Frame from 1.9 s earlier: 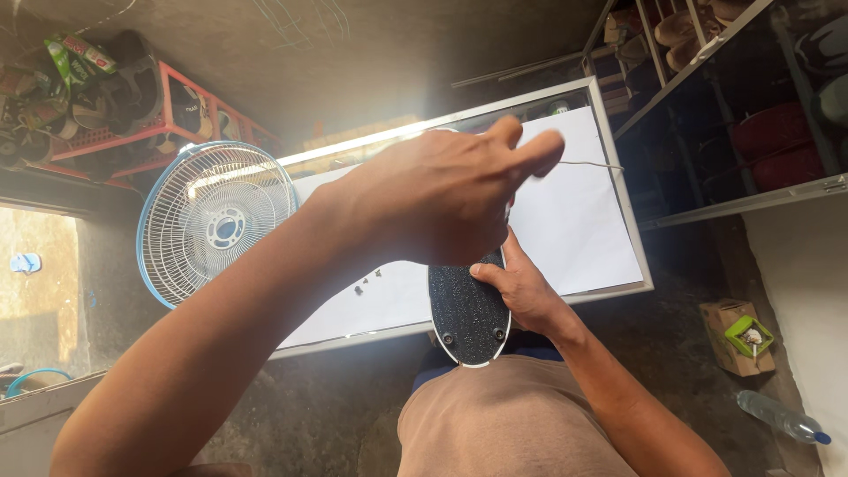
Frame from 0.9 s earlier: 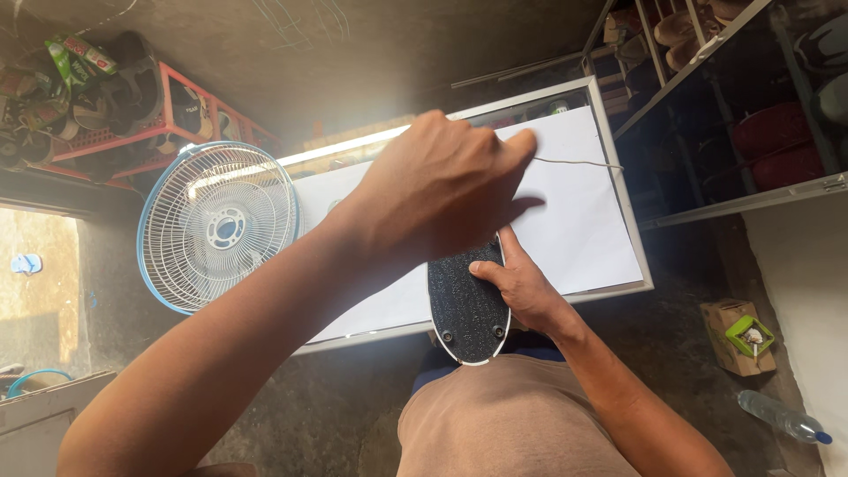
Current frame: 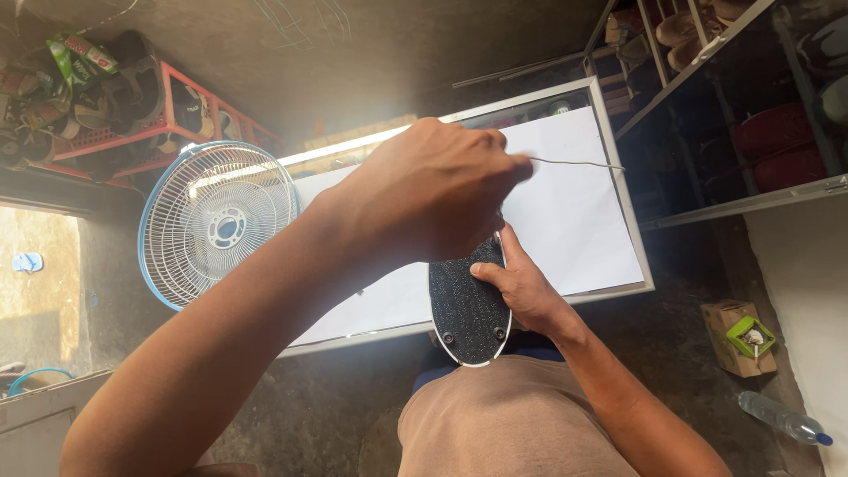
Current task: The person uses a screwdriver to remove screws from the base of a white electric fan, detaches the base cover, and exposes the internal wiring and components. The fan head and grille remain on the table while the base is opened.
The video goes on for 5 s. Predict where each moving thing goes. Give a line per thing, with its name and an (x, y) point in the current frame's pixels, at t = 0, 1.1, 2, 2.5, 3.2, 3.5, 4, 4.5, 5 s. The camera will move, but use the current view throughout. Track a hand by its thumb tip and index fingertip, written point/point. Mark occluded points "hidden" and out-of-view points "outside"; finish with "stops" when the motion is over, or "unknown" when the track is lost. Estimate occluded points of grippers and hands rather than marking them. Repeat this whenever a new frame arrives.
white fan body with black base plate: (468, 278) (472, 316) (470, 299) (467, 291) (467, 279) (467, 257) stops
red and black screwdriver: hidden (431, 204) (412, 218) (406, 225) (404, 215) (383, 217) (335, 287) (336, 284) (404, 359)
left hand: (492, 204)/(478, 184) (477, 263)/(474, 246) (480, 255)/(467, 249) (487, 252)/(501, 229) (484, 233)/(478, 221) (386, 229)/(383, 219) (344, 299)/(341, 294) (345, 297)/(334, 283) (398, 328)/(402, 320)
right hand: (476, 264)/(478, 217) (474, 258)/(461, 251) (473, 266)/(482, 220) (470, 264)/(475, 234) (473, 268)/(474, 223) (477, 269)/(481, 215) (479, 271)/(478, 220) stops

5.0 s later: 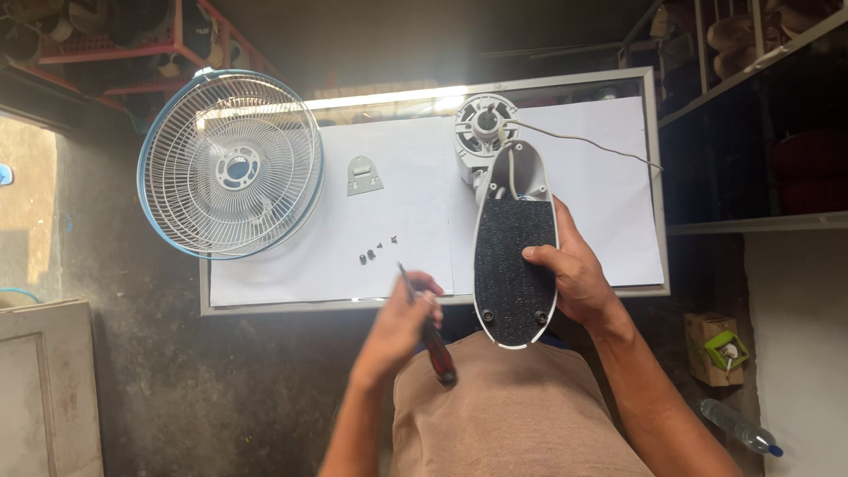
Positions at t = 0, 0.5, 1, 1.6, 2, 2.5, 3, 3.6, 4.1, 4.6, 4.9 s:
red and black screwdriver: (428, 327) (434, 323) (384, 288) (379, 313) (377, 315) (367, 277) (363, 305) (424, 307) (469, 290) (495, 292) (512, 303)
left hand: (426, 295)/(430, 288) (445, 338)/(436, 311) (388, 316)/(383, 283) (358, 368)/(374, 300) (399, 376)/(383, 331) (422, 306)/(398, 293) (357, 334)/(374, 283) (455, 326)/(456, 309) (490, 327)/(496, 301) (517, 338)/(526, 267) (526, 346)/(546, 273)

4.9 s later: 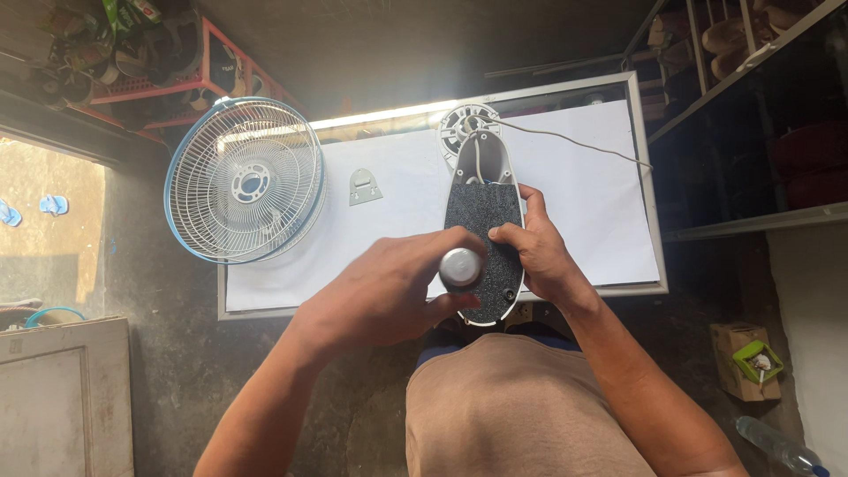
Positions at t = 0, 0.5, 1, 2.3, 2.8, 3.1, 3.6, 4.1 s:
red and black screwdriver: (460, 269) (452, 257) (459, 270) hidden hidden hidden hidden (456, 291)
left hand: (475, 309)/(488, 240) (477, 299)/(475, 221) (466, 305)/(493, 231) (462, 311)/(442, 290) (470, 305)/(462, 273) (481, 299)/(474, 254) (469, 283)/(442, 248) (471, 296)/(453, 254)

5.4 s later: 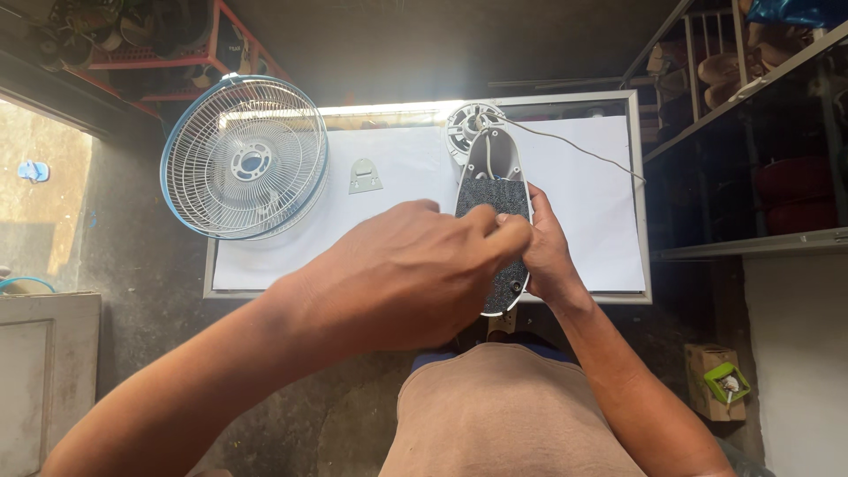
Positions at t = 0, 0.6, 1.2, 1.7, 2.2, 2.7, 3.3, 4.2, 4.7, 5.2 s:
white fan body with black base plate: (493, 201) (492, 195) (490, 210) (491, 206) (493, 199) (493, 203) (498, 223) (494, 214) stops
red and black screwdriver: hidden hidden hidden hidden (480, 275) (479, 270) (477, 264) (372, 217) (337, 305) (406, 248)
left hand: (488, 289)/(486, 247) (496, 280)/(483, 234) (492, 285)/(494, 246) (492, 284)/(485, 235) (491, 288)/(482, 239) (493, 280)/(479, 244) (492, 287)/(472, 241) (406, 245)/(409, 216) (462, 291)/(466, 278) (419, 254)/(417, 237)

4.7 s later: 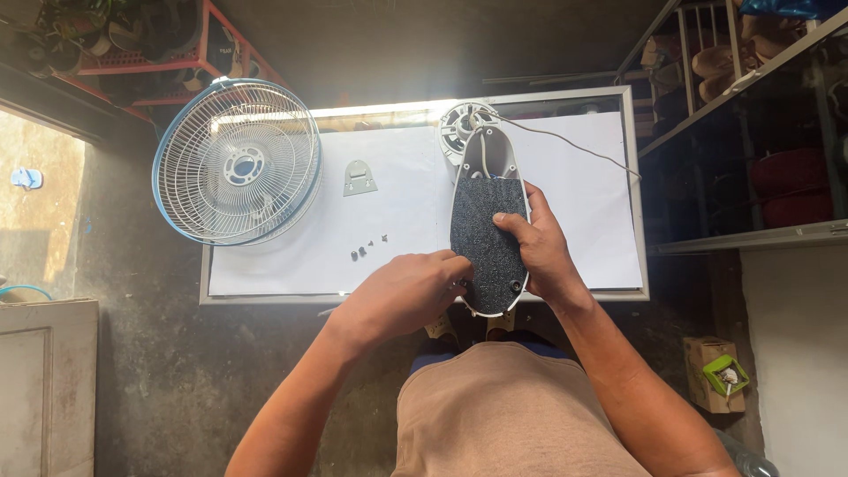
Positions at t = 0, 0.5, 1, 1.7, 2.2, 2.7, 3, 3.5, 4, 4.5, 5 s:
white fan body with black base plate: (486, 212) (489, 213) (489, 209) (487, 214) (482, 207) (485, 191) (482, 187) (481, 191) (490, 188) (490, 189) (478, 178)
red and black screwdriver: (331, 310) (401, 249) (339, 250) (324, 248) (435, 226) (492, 239) (499, 239) (522, 254) hidden hidden hidden
small black rubber foot with screw: (462, 284) hidden hidden hidden (347, 239) (347, 239) (347, 239) (347, 239) (347, 239) (347, 239) hidden
left hand: (458, 293)/(462, 279) (414, 256)/(412, 239) (345, 258)/(341, 251) (323, 228)/(317, 206) (446, 243)/(434, 194) (508, 263)/(513, 218) (510, 264)/(518, 217) (538, 285)/(540, 241) (525, 289)/(551, 247) (539, 282)/(545, 256) (515, 276)/(509, 246)
right hand: (501, 215)/(505, 181) (502, 217)/(505, 185) (503, 215)/(502, 183) (505, 224)/(498, 185) (501, 228)/(493, 182) (506, 224)/(507, 175) (502, 221)/(510, 182) (490, 245)/(511, 175) (504, 237)/(510, 174) (489, 261)/(505, 178) (490, 227)/(484, 210)

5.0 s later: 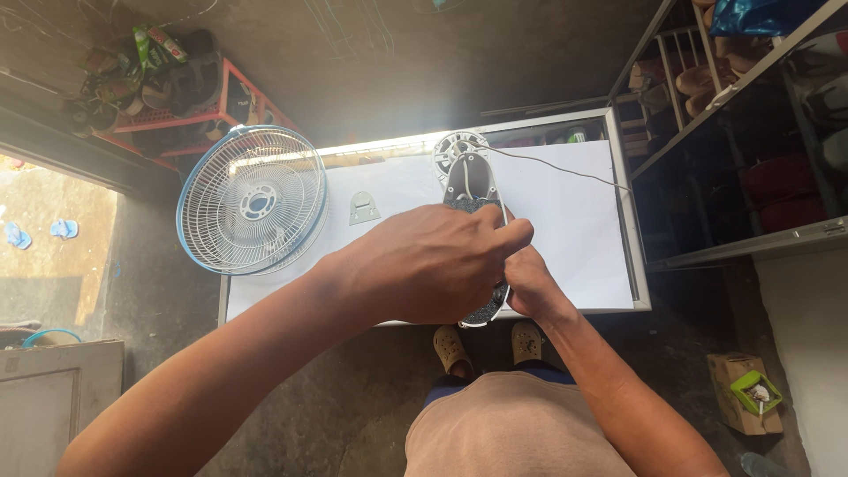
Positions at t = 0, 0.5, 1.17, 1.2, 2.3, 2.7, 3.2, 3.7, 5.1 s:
white fan body with black base plate: (470, 195) (471, 193) (465, 176) (466, 176) (465, 171) (466, 176) (467, 176) (464, 166) (467, 180)
red and black screwdriver: hidden hidden (503, 252) (504, 255) (519, 260) hidden hidden hidden hidden
left hand: (495, 277)/(489, 251) (501, 282)/(493, 250) (507, 269)/(495, 229) (509, 271)/(497, 231) (524, 279)/(513, 230) (522, 288)/(524, 235) (534, 280)/(518, 235) (523, 274)/(496, 240) (530, 282)/(520, 243)

